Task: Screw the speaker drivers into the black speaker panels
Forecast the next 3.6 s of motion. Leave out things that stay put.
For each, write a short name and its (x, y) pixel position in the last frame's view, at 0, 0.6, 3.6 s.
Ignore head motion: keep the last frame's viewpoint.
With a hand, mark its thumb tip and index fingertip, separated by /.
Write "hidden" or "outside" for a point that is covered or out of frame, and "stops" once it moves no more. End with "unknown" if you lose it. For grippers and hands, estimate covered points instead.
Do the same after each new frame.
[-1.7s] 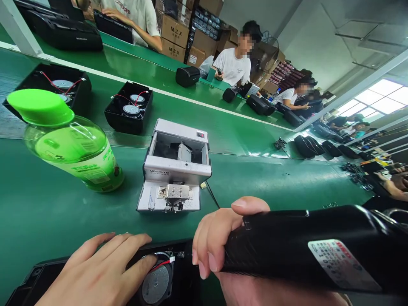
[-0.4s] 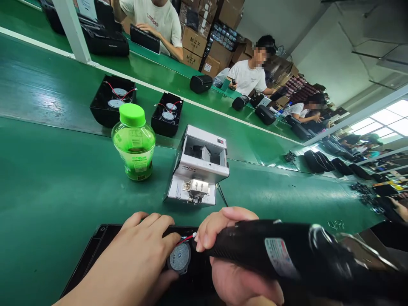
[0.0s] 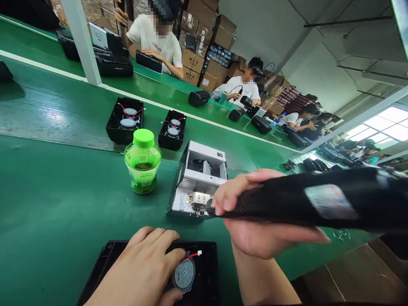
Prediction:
black electric screwdriver: (306, 201) (322, 283) outside
left hand: (170, 289)/(182, 262) (166, 282)/(184, 260) (175, 282)/(184, 269)

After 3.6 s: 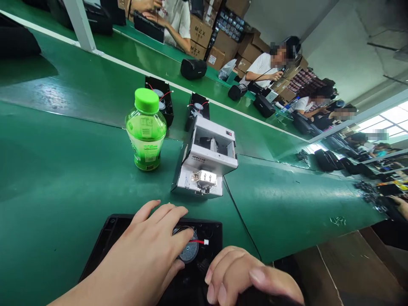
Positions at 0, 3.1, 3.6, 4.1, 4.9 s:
black electric screwdriver: (268, 300) (315, 149) (282, 219) (248, 289) hidden
left hand: (179, 251)/(188, 240) (139, 244)/(155, 228) (129, 247)/(155, 227) (135, 250)/(158, 231) (136, 254)/(156, 237)
right hand: (252, 275)/outside (332, 135)/(244, 118) unknown

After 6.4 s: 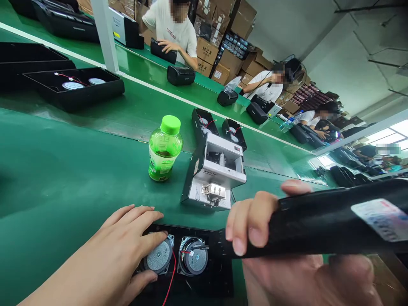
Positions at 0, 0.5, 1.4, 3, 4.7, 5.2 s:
black electric screwdriver: (319, 223) (265, 216) (246, 235) outside outside hidden
left hand: (141, 259)/(166, 239) (140, 263)/(166, 242) (146, 264)/(167, 246) (142, 268)/(164, 248) (144, 268)/(166, 247) (145, 270)/(164, 251)

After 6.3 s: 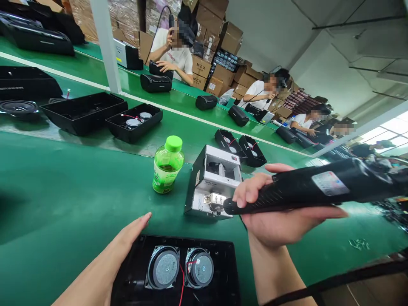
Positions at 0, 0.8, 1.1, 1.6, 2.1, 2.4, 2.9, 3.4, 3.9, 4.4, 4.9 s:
black electric screwdriver: (309, 187) (186, 223) (178, 225) (173, 225) (174, 239) (173, 241) (182, 239) hidden (301, 188) hidden outside
left hand: (147, 292)/(142, 224) outside/(148, 227) outside/(148, 228) outside/(148, 228) outside/(148, 227) outside/(147, 225) outside/(149, 227) (148, 301)/(145, 230) (151, 297)/(142, 228) outside/(148, 225) outside/(158, 221)
right hand: (371, 211)/(263, 169) (229, 237)/(168, 203) (228, 254)/(165, 208) (219, 240)/(162, 204) (198, 247)/(157, 221) (199, 248)/(140, 227) (194, 290)/(154, 222) unknown

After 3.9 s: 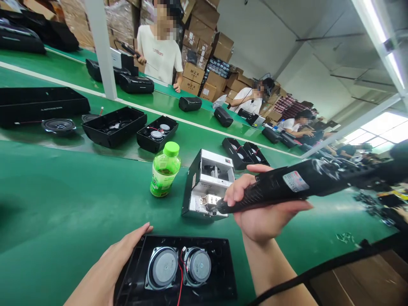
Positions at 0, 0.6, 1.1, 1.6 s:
black electric screwdriver: (280, 185) outside outside outside
left hand: (150, 300)/(140, 231) outside/(147, 228) outside/(156, 223) outside/(158, 223)

